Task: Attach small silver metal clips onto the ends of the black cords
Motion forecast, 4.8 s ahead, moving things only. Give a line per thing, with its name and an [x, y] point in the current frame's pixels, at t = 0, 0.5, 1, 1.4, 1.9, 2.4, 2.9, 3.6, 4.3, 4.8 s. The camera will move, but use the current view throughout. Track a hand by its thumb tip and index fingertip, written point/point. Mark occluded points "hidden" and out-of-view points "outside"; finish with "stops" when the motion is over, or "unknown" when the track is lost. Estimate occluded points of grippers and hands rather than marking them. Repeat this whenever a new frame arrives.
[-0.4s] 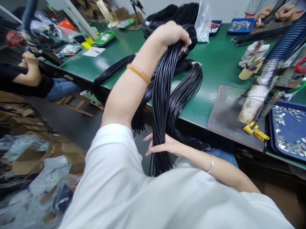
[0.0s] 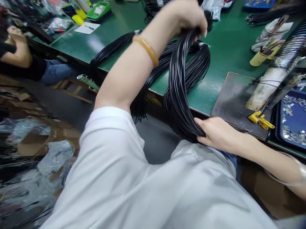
bundle of black cords: [179, 86] [176, 106] [180, 101] [185, 83] [196, 87] stops
black cord: hidden hidden hidden hidden hidden [211, 86] [252, 130] [243, 124] [243, 130] [244, 131]
small silver metal clip: hidden hidden hidden hidden hidden hidden hidden [283, 132] [256, 130] [253, 130]
thin solder wire: hidden hidden hidden hidden hidden hidden outside [278, 117] hidden hidden
left hand: [198, 24]/[195, 38] [191, 88]/[192, 82] [191, 80]/[190, 63] [209, 107]/[207, 93] [223, 108]/[220, 106] [216, 99]/[214, 101] [265, 135]/[261, 136] [252, 127]/[249, 125] [256, 132]/[253, 136] [248, 133]/[250, 131]
right hand: [200, 136]/[196, 132] [206, 97]/[214, 105] [206, 102]/[203, 102] [215, 134]/[204, 127] [250, 132]/[254, 124] unknown

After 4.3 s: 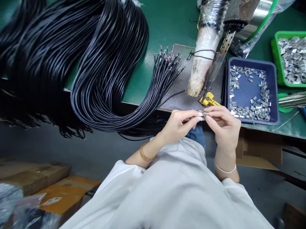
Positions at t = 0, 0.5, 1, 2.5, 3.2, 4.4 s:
black cord: [191, 119] [195, 118] [190, 111] [188, 105] [189, 111] [188, 108]
small silver metal clip: [205, 115] [203, 115] [199, 109] [202, 103] [202, 111] [201, 106]
thin solder wire: hidden hidden [214, 104] [207, 106] [210, 109] [206, 107]
left hand: [202, 119]/[202, 123] [199, 120]/[202, 116] [200, 111]/[198, 111] [203, 103]/[201, 107] [202, 112]/[200, 113] [202, 107]/[199, 109]
right hand: [205, 116]/[205, 115] [205, 117]/[203, 117] [219, 111]/[217, 109] [204, 111]/[203, 110] [212, 110]/[212, 111] [205, 112]/[206, 111]

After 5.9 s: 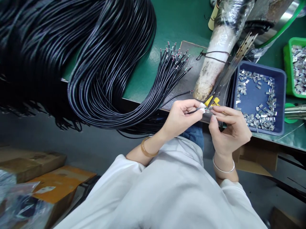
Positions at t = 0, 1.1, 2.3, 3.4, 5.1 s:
black cord: [194, 111] [193, 111] [192, 113] [193, 120] [194, 132]
thin solder wire: [212, 113] [212, 111] [210, 114] hidden [252, 103]
left hand: [207, 112]/[204, 113] [207, 112]/[203, 113] [206, 113]/[203, 115] [202, 122]/[207, 121] [202, 133]/[202, 133]
right hand: [210, 117]/[214, 118] [210, 115]/[211, 115] [208, 118]/[211, 120] [205, 121]/[206, 121] [277, 129]/[295, 118]

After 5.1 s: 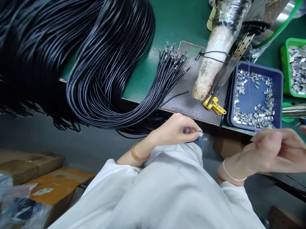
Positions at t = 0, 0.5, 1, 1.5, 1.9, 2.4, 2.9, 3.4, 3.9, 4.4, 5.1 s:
black cord: hidden [190, 114] [190, 115] [194, 116] [192, 117] [192, 116] [192, 116] [193, 119] [201, 119] [191, 117] [192, 110]
small silver metal clip: hidden hidden hidden [256, 110] [210, 113] [207, 113] [210, 113] [208, 117] [207, 118] [207, 117] [206, 111]
thin solder wire: [251, 102] [251, 78] [262, 79] [244, 83] hidden hidden hidden hidden hidden hidden [211, 114]
left hand: [202, 132]/[201, 133] [196, 114]/[196, 116] [203, 119]/[203, 117] [207, 117]/[205, 116] [208, 118]/[205, 118] [205, 117]/[203, 116] [206, 117]/[201, 116] [206, 121]/[206, 121] [204, 121]/[204, 124] [205, 118]/[202, 120] [208, 112]/[204, 113]
right hand: [274, 127]/[292, 116] [238, 103]/[241, 102] [245, 104]/[248, 104] [252, 108]/[261, 113] [212, 117]/[213, 117] [210, 116]/[210, 117] [212, 119]/[212, 118] [209, 118]/[208, 117] [209, 120]/[208, 118] [220, 126]/[220, 123] [208, 117]/[209, 120]

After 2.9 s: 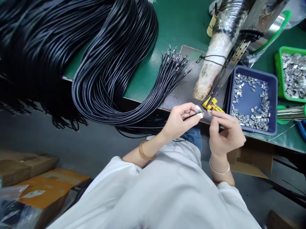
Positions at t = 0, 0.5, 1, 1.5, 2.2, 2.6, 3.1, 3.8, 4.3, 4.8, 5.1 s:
black cord: [192, 115] [193, 118] [200, 119] [191, 116] [192, 110] [193, 107] [192, 108] [192, 109] stops
small silver metal clip: [209, 113] [207, 117] [207, 118] [207, 117] [206, 110] [206, 107] [205, 108] [205, 108] [206, 110] [206, 110] [208, 108]
left hand: [205, 117]/[201, 116] [205, 121]/[205, 121] [204, 121]/[203, 124] [205, 117]/[202, 119] [207, 112]/[204, 113] [211, 108]/[204, 112] [205, 111]/[203, 111] [204, 111]/[203, 111] [205, 112]/[203, 112] [205, 112]/[204, 113] [206, 112]/[205, 113]
right hand: [211, 119]/[211, 118] [208, 118]/[208, 116] [208, 119]/[207, 118] [219, 125]/[219, 122] [207, 117]/[209, 120] [208, 115]/[209, 116] [207, 115]/[210, 117] [207, 115]/[210, 118] [207, 117]/[210, 119] [208, 115]/[209, 116] [207, 114]/[208, 114]

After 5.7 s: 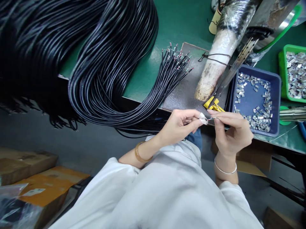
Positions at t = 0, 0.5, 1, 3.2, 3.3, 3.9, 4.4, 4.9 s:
black cord: hidden hidden hidden hidden [174, 89] [141, 76] [196, 120] [193, 118]
small silver metal clip: [209, 118] [209, 115] [208, 112] hidden hidden hidden hidden hidden
thin solder wire: [214, 118] [223, 112] [232, 105] [252, 103] [254, 96] [255, 93] [256, 91] hidden
left hand: [209, 123]/[205, 124] [203, 122]/[208, 120] [204, 114]/[206, 113] [176, 90]/[179, 83] [175, 93]/[178, 87] [156, 74]/[152, 74] [209, 125]/[209, 123] [208, 120]/[205, 120]
right hand: [214, 119]/[217, 120] [205, 121]/[206, 120] [223, 119]/[228, 117] [244, 131]/[250, 140] [252, 123]/[260, 127] [242, 102]/[244, 104] [247, 105]/[251, 108] [210, 119]/[210, 117]

